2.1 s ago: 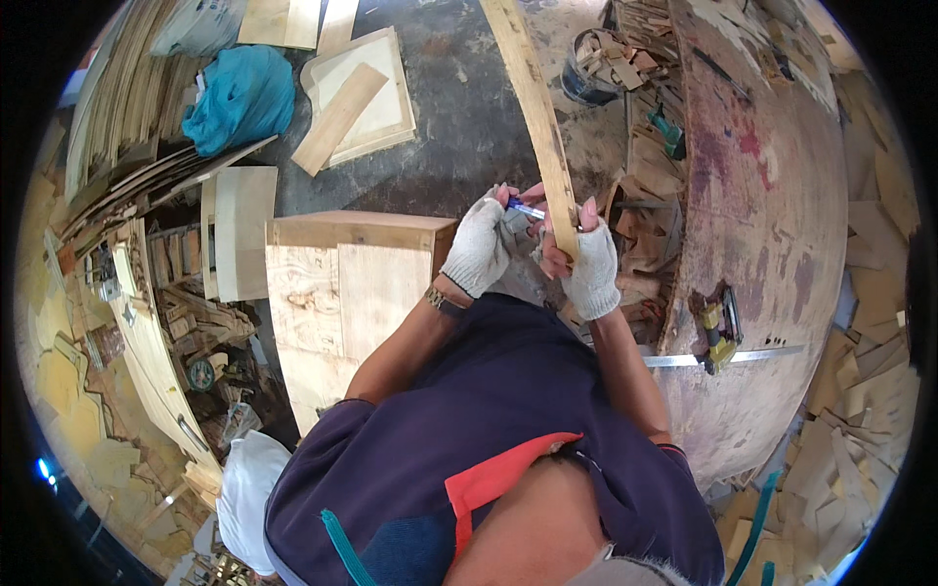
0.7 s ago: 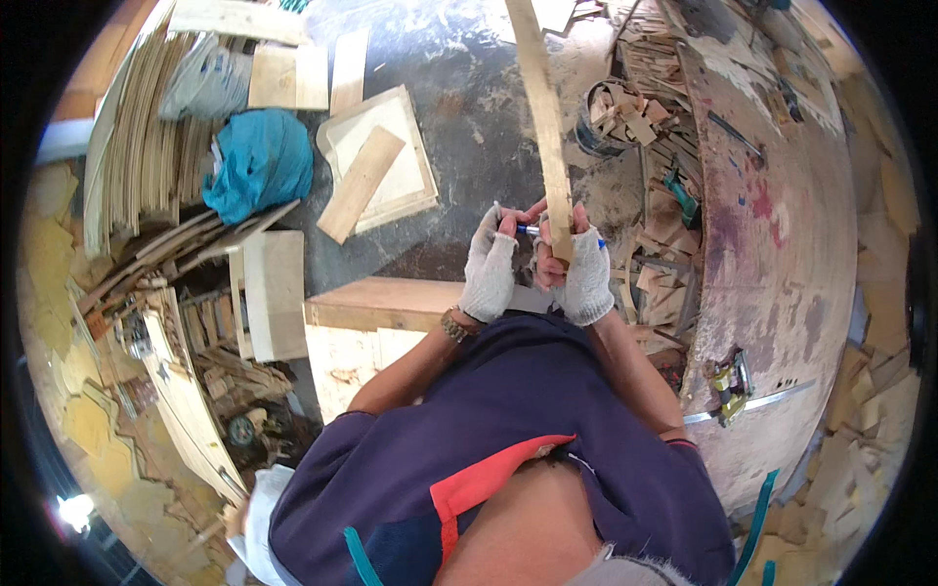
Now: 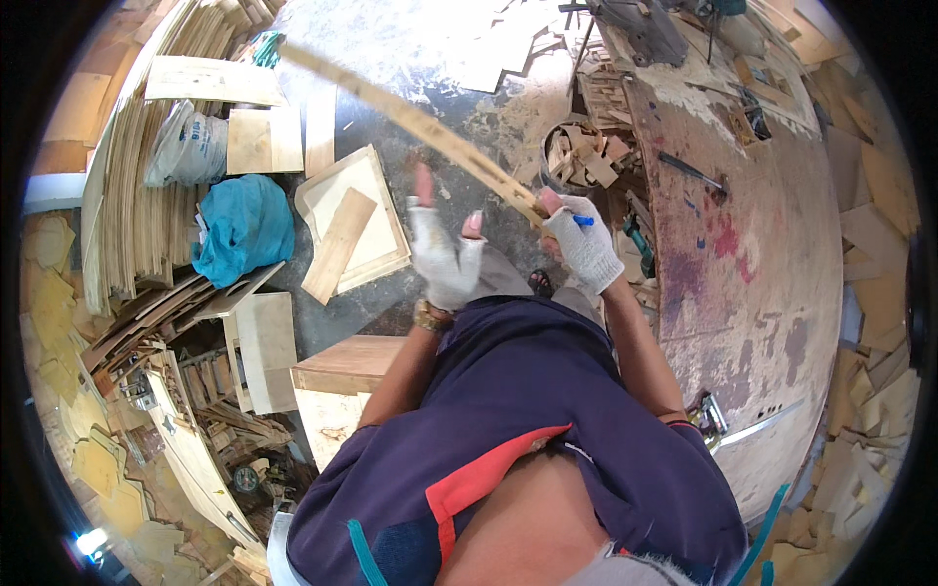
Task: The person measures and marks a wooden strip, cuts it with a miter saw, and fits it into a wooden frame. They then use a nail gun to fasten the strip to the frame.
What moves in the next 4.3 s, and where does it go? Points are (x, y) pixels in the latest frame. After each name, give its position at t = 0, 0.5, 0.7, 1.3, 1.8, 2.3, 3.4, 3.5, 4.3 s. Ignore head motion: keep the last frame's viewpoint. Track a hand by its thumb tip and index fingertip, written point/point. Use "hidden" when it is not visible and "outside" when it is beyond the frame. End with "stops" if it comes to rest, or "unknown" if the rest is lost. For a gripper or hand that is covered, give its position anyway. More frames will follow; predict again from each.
long thin wooden strip: (418, 125) (437, 128) (401, 96) outside outside (612, 5) (611, 1) (609, 0) (617, 5)
blue and white pen: (582, 221) (540, 114) (603, 36) hidden hidden hidden hidden hidden hidden
left hand: (473, 218)/(427, 175) (395, 148)/(372, 138) (382, 107)/(362, 103) outside outside outside outside outside outside
right hand: (549, 195)/(539, 224) (515, 99)/(523, 100) (585, 19)/(585, 21) (837, 207)/(842, 221) (812, 226)/(815, 250) (675, 76)/(679, 83) (639, 50)/(653, 55) (639, 48)/(653, 55) (602, 96)/(595, 104)

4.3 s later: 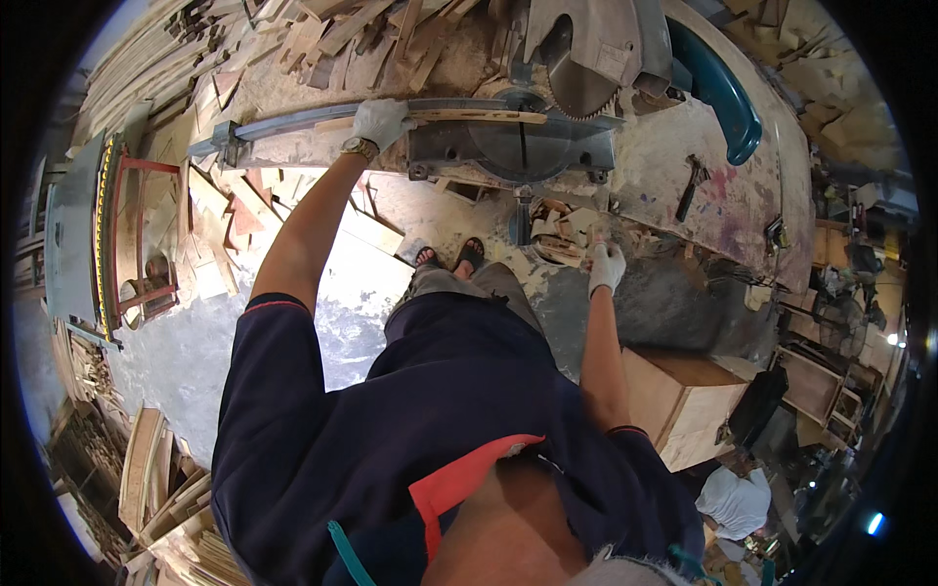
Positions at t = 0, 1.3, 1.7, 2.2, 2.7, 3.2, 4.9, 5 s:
long thin wooden strip: (432, 114) (427, 112) (428, 111) (436, 113) (428, 116) (426, 117) (449, 200) (449, 202)
miter saw with teal handle: (608, 44) (576, 98) (579, 90) (584, 89) (575, 98) (581, 96) (574, 104) (575, 105)
left hand: (414, 125)/(398, 115) (424, 120)/(402, 110) (421, 122)/(402, 111) (420, 121)/(415, 78) (422, 123)/(422, 75) (424, 127)/(403, 87) (434, 233)/(419, 226) (436, 232)/(420, 225)
right hand: (607, 234)/(605, 241) (607, 193)/(616, 185) (620, 183)/(627, 176) (629, 178)/(632, 173) (614, 198)/(619, 186) (616, 198)/(622, 184) (611, 200)/(620, 195) (612, 201)/(622, 196)

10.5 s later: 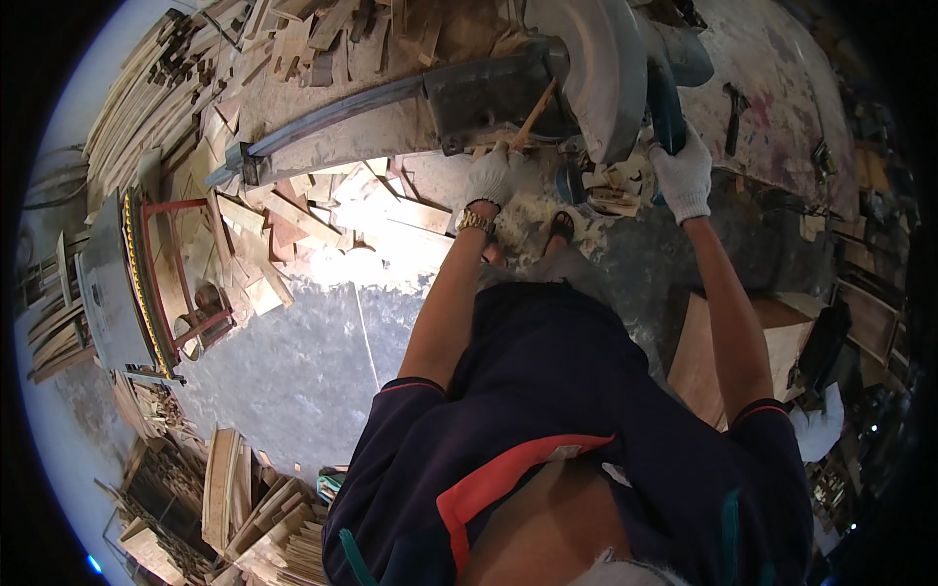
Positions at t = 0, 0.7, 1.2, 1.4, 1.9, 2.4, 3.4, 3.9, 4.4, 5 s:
long thin wooden strip: (516, 142) (509, 153) (405, 245) (421, 249) (530, 261) (739, 252) (821, 270) (842, 271) (853, 258) (866, 258)
miter saw with teal handle: (604, 73) outside outside outside outside outside hidden hidden hidden hidden
small wooden offcut: hidden (580, 73) (551, 64) (556, 98) (616, 221) hidden hidden hidden hidden hidden
left hand: (517, 148)/(507, 154) (499, 172)/(481, 180) (409, 263)/(404, 282) (427, 270)/(417, 284) (532, 273)/(512, 265) (737, 272)/(729, 260) (842, 232)/(838, 237) (855, 242)/(854, 235) (864, 222)/(861, 225) (874, 225)/(871, 234)
right hand: (657, 143)/(668, 132) (704, 18)/(695, 25) (568, 82)/(562, 65) (565, 108)/(568, 98) (627, 234)/(626, 239) (705, 303)/(703, 295) (801, 305)/(796, 306) (830, 303)/(826, 302) (847, 287)/(843, 288) (863, 280)/(860, 282)

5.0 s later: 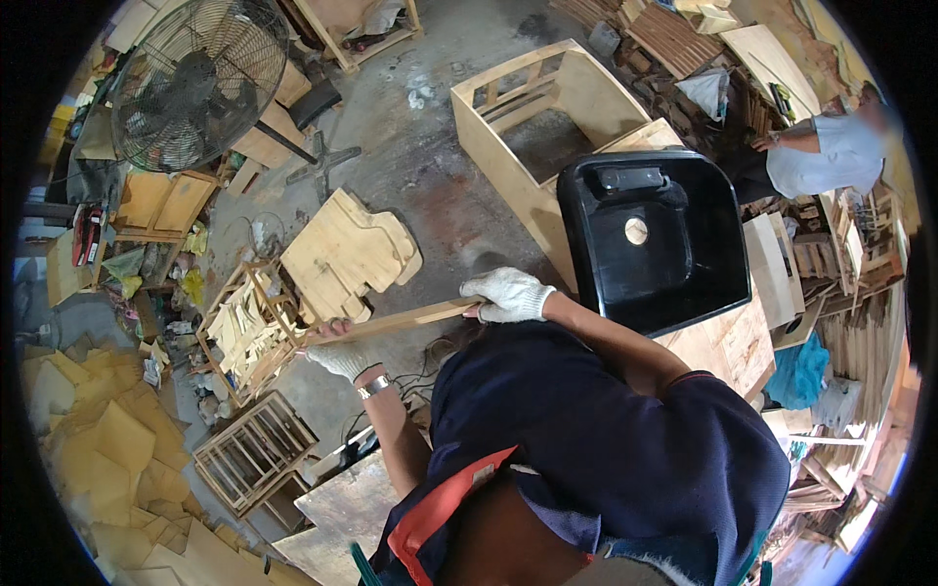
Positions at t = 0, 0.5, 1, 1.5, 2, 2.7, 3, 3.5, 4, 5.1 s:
long thin wooden strip: (393, 321) (503, 155) (505, 146) (494, 153) (487, 167) (486, 171) (487, 171) (485, 172) stops
left hand: (292, 353)/(314, 332) (316, 290)/(324, 279) (474, 152)/(460, 132) (495, 161)/(507, 147) (479, 159)/(485, 156) (481, 168)/(485, 166) (484, 168)/(487, 165) (478, 171)/(489, 167) stops
right hand: (471, 316)/(472, 298) (515, 193)/(520, 196) (524, 160)/(527, 166) (522, 182)/(524, 182) (503, 189)/(508, 186) (505, 190)/(509, 192) stops

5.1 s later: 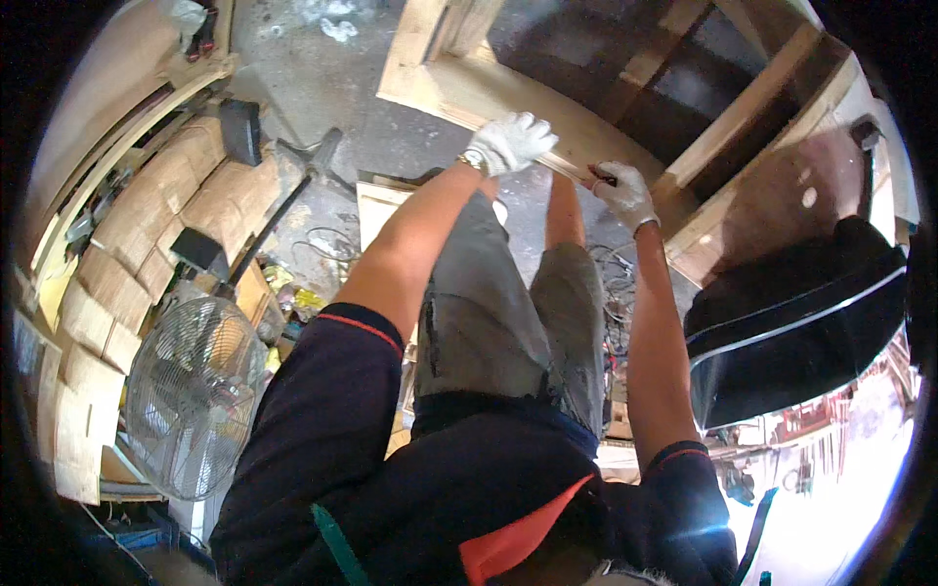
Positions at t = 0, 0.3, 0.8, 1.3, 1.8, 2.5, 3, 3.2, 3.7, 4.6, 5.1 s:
right hand: (590, 186)/(592, 172) (596, 184)/(598, 173) (595, 182)/(599, 170) (711, 157)/(719, 151) (733, 145)/(777, 166) (728, 155)/(771, 172) stops

